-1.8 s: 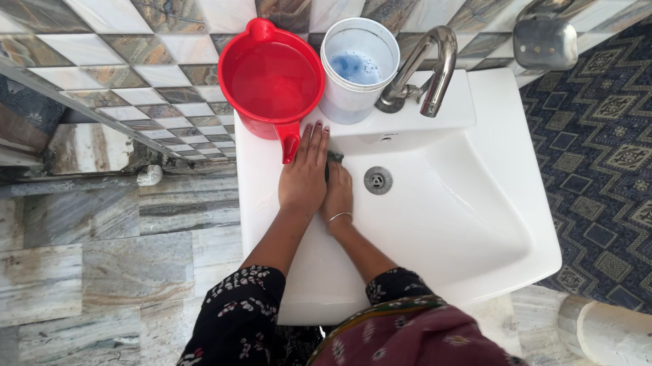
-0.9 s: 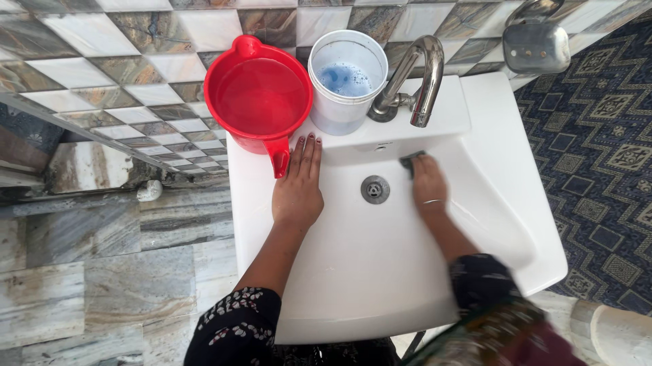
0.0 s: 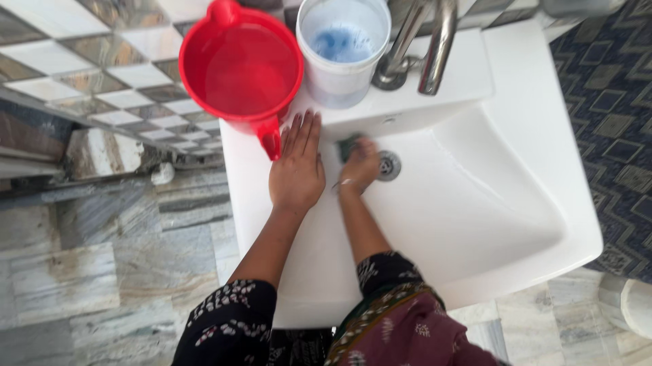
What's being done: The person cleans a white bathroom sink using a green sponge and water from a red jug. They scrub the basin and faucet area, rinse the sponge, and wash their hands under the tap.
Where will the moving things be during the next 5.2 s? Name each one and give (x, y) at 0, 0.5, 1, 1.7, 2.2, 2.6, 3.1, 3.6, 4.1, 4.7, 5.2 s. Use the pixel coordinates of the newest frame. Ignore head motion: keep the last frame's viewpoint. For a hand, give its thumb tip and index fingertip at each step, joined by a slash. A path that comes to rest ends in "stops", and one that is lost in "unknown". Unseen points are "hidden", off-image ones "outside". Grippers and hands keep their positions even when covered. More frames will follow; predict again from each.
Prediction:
green sponge: (349, 146) (379, 141) (404, 127) (387, 129) (395, 130) (370, 136) (385, 126) (367, 134) (387, 122) (388, 131) (382, 130)
right hand: (360, 145)/(359, 138) (380, 141)/(385, 135) (396, 132)/(406, 126) (390, 137)/(391, 126) (396, 129)/(393, 124) (379, 130)/(381, 123) (403, 139)/(392, 127) (374, 136)/(381, 122) (377, 133)/(378, 124) (398, 139)/(391, 128) (385, 128)/(381, 120)

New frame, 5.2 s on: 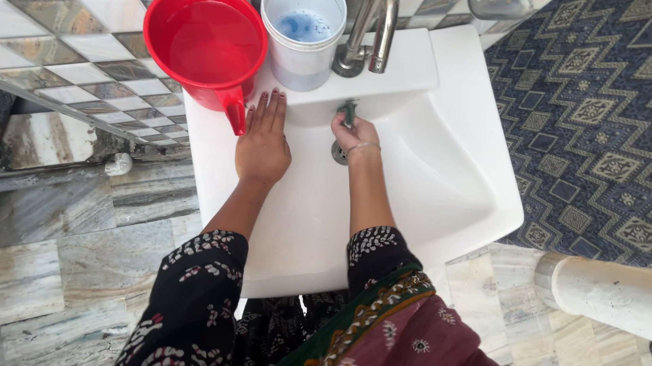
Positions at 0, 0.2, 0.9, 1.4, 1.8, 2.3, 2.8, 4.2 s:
green sponge: (347, 113) (356, 127) (358, 125) (390, 125) (356, 127) (306, 131) (306, 136) (308, 137)
left hand: (277, 138)/(279, 94) (277, 137)/(279, 94) (280, 138)/(279, 94) (282, 140)/(285, 98) (279, 135)/(279, 97) (291, 134)/(283, 102) stops
right hand: (350, 111)/(347, 103) (361, 128)/(358, 120) (356, 130)/(359, 123) (396, 132)/(397, 129) (292, 156)/(289, 148) (312, 134)/(316, 130) (306, 134)/(310, 130) (318, 138)/(318, 137)

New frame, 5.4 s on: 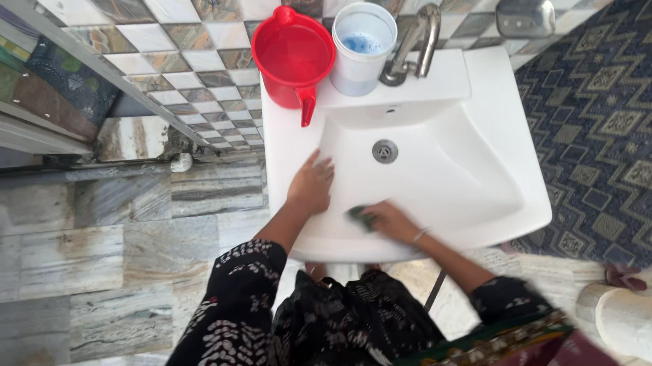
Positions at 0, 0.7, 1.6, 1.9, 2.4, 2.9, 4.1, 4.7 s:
green sponge: (362, 217) (481, 230) (403, 241) (377, 244) (476, 218) (450, 141) (472, 129) (474, 127)
left hand: (330, 194)/(334, 170) (361, 245)/(347, 233) (352, 258)/(342, 243) (366, 250)/(358, 241) (460, 219)/(446, 201) (467, 152)/(442, 138) (472, 141)/(471, 125) (474, 142)/(475, 125)
right hand: (379, 219)/(367, 208) (476, 245)/(471, 230) (449, 240)/(444, 224) (387, 258)/(379, 244) (496, 192)/(496, 173) (507, 125)/(520, 96) (502, 113)/(511, 83) (502, 111)/(512, 81)

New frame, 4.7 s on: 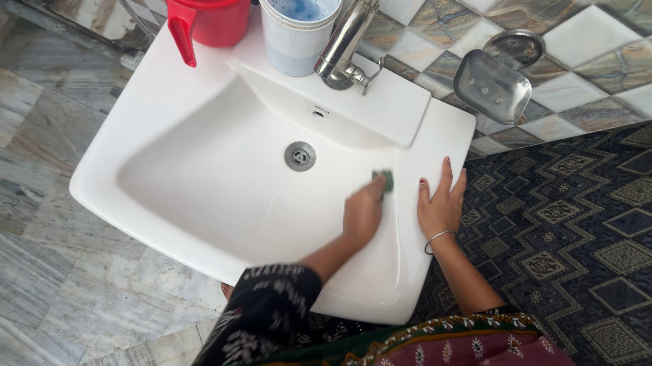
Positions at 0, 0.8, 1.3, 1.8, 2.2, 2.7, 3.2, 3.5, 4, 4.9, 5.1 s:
green sponge: (383, 181) (372, 171) (411, 153) (409, 162) (406, 174) (373, 165) (359, 161) (321, 205) (258, 232) (247, 310) (327, 315)
left hand: (374, 196)/(385, 180) (366, 186)/(371, 177) (415, 173)/(421, 162) (404, 182)/(409, 164) (402, 186)/(406, 176) (372, 181)/(376, 165) (360, 174)/(362, 161) (318, 219)/(313, 210) (271, 259)/(253, 232) (241, 312)/(257, 280) (310, 338)/(324, 301)
right hand: (421, 182)/(449, 158) (423, 183)/(450, 159) (425, 182)/(451, 159) (424, 184)/(455, 159) (425, 184)/(455, 160) (421, 189)/(448, 165) (424, 191)/(452, 166) (419, 189)/(447, 163) (392, 196)/(411, 170) (242, 306)/(256, 280) (334, 321)/(343, 294)

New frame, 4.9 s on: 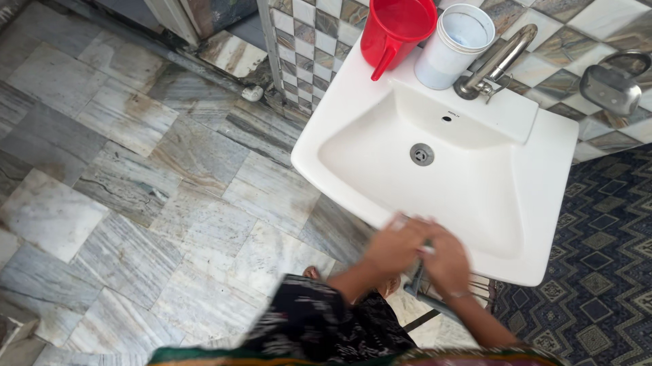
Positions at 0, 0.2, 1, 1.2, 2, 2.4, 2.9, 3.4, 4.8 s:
green sponge: (426, 247) (484, 259) (487, 248) (469, 230) (400, 143) (451, 154) (393, 170) hidden (430, 169)
red plastic jug: (398, 26) (398, 26) (398, 26) (398, 26) (398, 26) (398, 26) (398, 26) (399, 39) (394, 114)
left hand: (425, 246)/(431, 226) (478, 273)/(482, 248) (443, 252)/(440, 229) (434, 231)/(428, 225) (362, 167)/(354, 162) (363, 164)/(356, 163) (361, 154)/(354, 154) (392, 34)/(382, 53) (366, 100)/(363, 113)
right hand: (419, 246)/(426, 228) (489, 267)/(493, 247) (483, 256)/(489, 238) (464, 233)/(474, 217) (391, 157)/(403, 139) (437, 170)/(448, 149) (401, 180)/(388, 168) (414, 171)/(412, 163) (397, 145)/(398, 131)

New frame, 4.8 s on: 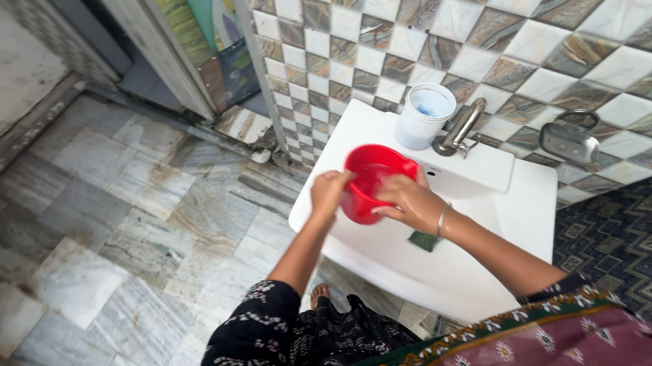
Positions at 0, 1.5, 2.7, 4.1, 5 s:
red plastic jug: (377, 183) (350, 313) outside (540, 252) (575, 247)
left hand: (350, 173)/(349, 184) (318, 239)/(319, 231) (493, 258)/(506, 266) (433, 184)/(447, 184) (532, 222)/(559, 206)
right hand: (379, 214)/(379, 201) (363, 333)/(355, 320) (569, 353)/(552, 351) (572, 260)/(558, 249) (625, 250)/(614, 238)

